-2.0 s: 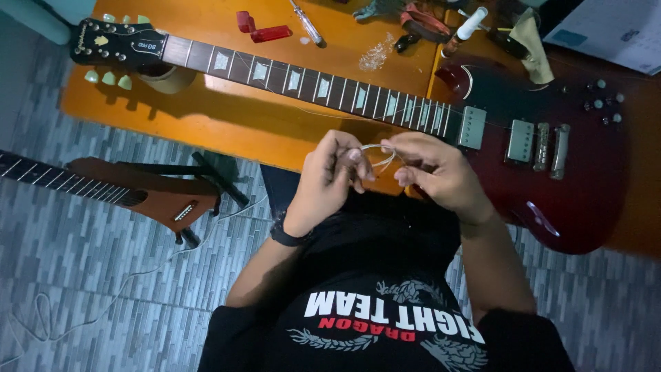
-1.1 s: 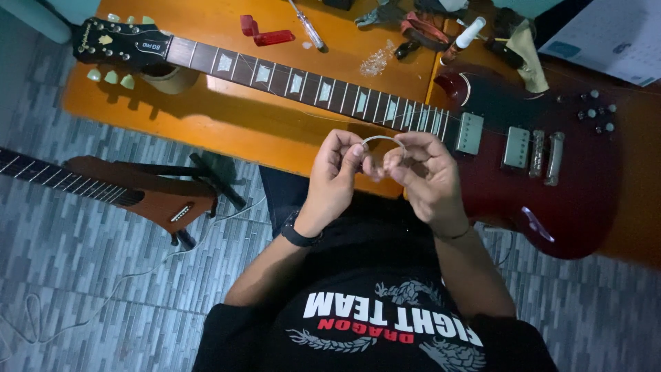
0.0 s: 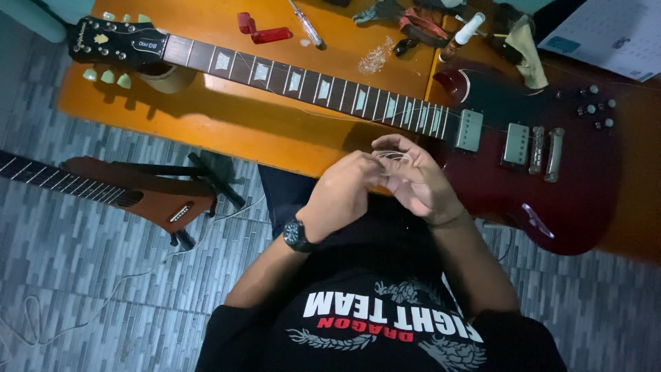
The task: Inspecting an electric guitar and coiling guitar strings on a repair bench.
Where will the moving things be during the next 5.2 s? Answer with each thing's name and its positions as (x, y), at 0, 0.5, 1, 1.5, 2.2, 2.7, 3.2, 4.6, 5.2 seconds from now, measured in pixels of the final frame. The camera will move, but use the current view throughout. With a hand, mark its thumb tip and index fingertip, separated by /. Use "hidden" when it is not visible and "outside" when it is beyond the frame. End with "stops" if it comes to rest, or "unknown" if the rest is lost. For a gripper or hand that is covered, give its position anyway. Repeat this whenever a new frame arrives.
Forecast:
coiled guitar string: (389, 158) (383, 158) (366, 148) (378, 165) (380, 154) (378, 150) (382, 152) (389, 161) (382, 173)
left hand: (372, 170)/(383, 171) (354, 153)/(358, 155) (342, 139)/(351, 141) (362, 148)/(370, 146) (356, 143)/(363, 141) (361, 143)/(362, 145) (373, 169)/(374, 165) (359, 169)/(337, 155) (377, 194)/(363, 174)
right hand: (381, 161)/(375, 141) (381, 175)/(380, 149) (387, 167)/(387, 145) (399, 169)/(402, 144) (398, 165)/(393, 172) (400, 162)/(389, 156) (403, 143)/(386, 149) (418, 148)/(403, 145) (396, 152)/(385, 155)

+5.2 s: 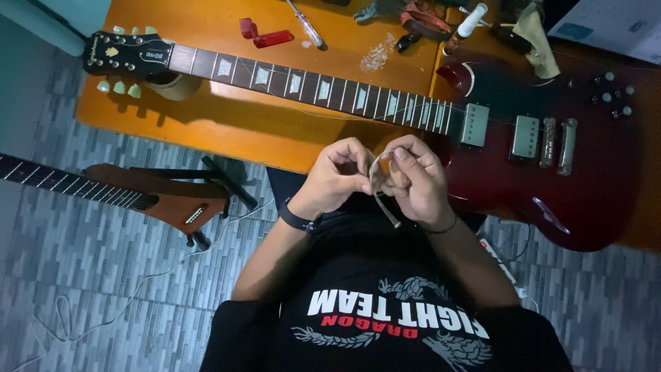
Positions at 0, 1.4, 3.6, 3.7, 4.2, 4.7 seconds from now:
left hand: (379, 193)/(365, 173) (389, 191)/(379, 184) (280, 116)/(284, 124) (280, 117)/(283, 129) (281, 118)/(274, 100) (284, 102)/(283, 95)
right hand: (399, 150)/(388, 153) (407, 152)/(395, 149) outside outside (461, 124)/(458, 107) (421, 136)/(429, 103)

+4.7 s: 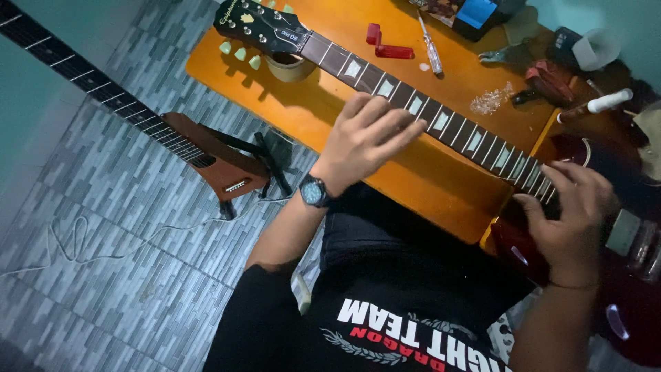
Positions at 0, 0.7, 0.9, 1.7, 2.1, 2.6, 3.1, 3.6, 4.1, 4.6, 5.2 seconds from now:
long loose guitar string: (444, 153) (425, 160) (406, 133) (394, 120) (399, 128) (401, 123) (492, 158) (564, 260) (586, 273) (586, 275) outside
left hand: (412, 123)/(422, 119) (334, 113)/(330, 110) (288, 76)/(284, 80) (256, 38)/(264, 12) (256, 41)/(251, 7) (232, 24)/(223, 36) (579, 204)/outside (619, 239)/(635, 233) outside/(656, 236) (654, 226)/(649, 227) (643, 229)/(660, 219)
right hand: (523, 197)/(547, 169) (525, 214)/(526, 206) (555, 201)/(554, 196) (523, 190)/(541, 161) (540, 191)/(550, 170) (592, 204)/(591, 197) (602, 207)/(600, 198) outside (656, 273)/outside outside outside

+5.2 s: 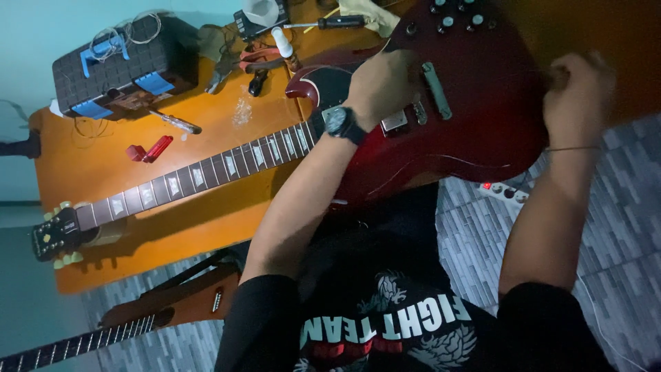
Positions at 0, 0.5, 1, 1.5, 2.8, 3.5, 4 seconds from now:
long loose guitar string: (465, 83) (349, 89) (476, 72) (353, 86) (471, 87) (448, 81) (458, 85)
left hand: (415, 87)/(418, 68) (424, 85)/(421, 84) (421, 84)/(422, 83) (424, 83)/(423, 84) (422, 88)/(421, 87) (413, 90)/(418, 87) (419, 94)/(425, 86)
right hand: (569, 79)/(555, 66) (489, 104)/(464, 58) (551, 69)/(532, 57) (470, 89)/(451, 71) (503, 111)/(498, 72) (475, 92)/(456, 75) (488, 84)/(473, 72)

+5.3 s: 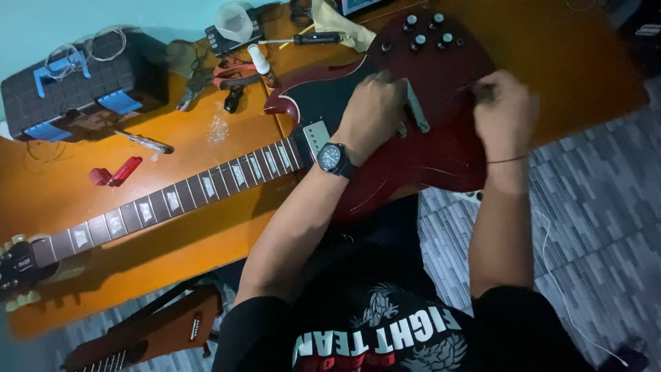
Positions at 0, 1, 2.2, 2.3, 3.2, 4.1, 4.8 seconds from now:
long loose guitar string: (465, 90) (478, 116) (308, 192) (310, 189) (283, 186) (293, 168) (267, 239)
left hand: (393, 97)/(399, 99) (407, 96)/(406, 103) (263, 194)/(258, 183) (261, 195)/(257, 182) (251, 247)/(270, 248) (276, 211)/(278, 208) (254, 245)/(264, 249)
right hand: (495, 97)/(479, 86) (517, 92)/(506, 100) (288, 233)/(277, 213) (289, 229)/(277, 211) (312, 127)/(312, 134) (299, 173)/(297, 166) (277, 236)/(272, 232)

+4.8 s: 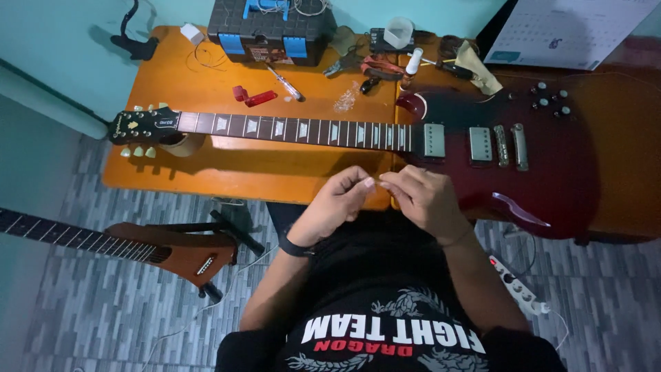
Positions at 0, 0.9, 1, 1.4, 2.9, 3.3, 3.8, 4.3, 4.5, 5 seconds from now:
left hand: (370, 180)/(374, 188) (371, 173)/(375, 186) (372, 179)/(377, 184) (387, 192)/(404, 187) (332, 168)/(343, 174) (345, 178)/(357, 182) (376, 204)/(386, 213) (346, 188)/(353, 193) (354, 195)/(361, 198) (374, 199)/(375, 197)
right hand: (384, 185)/(380, 181) (379, 187)/(380, 186) (381, 194)/(389, 202) (377, 209)/(390, 215) (391, 168)/(391, 164) (375, 200)/(380, 203) (410, 171)/(412, 165) (375, 195)/(380, 197) (371, 198)/(387, 208) (398, 194)/(401, 195)

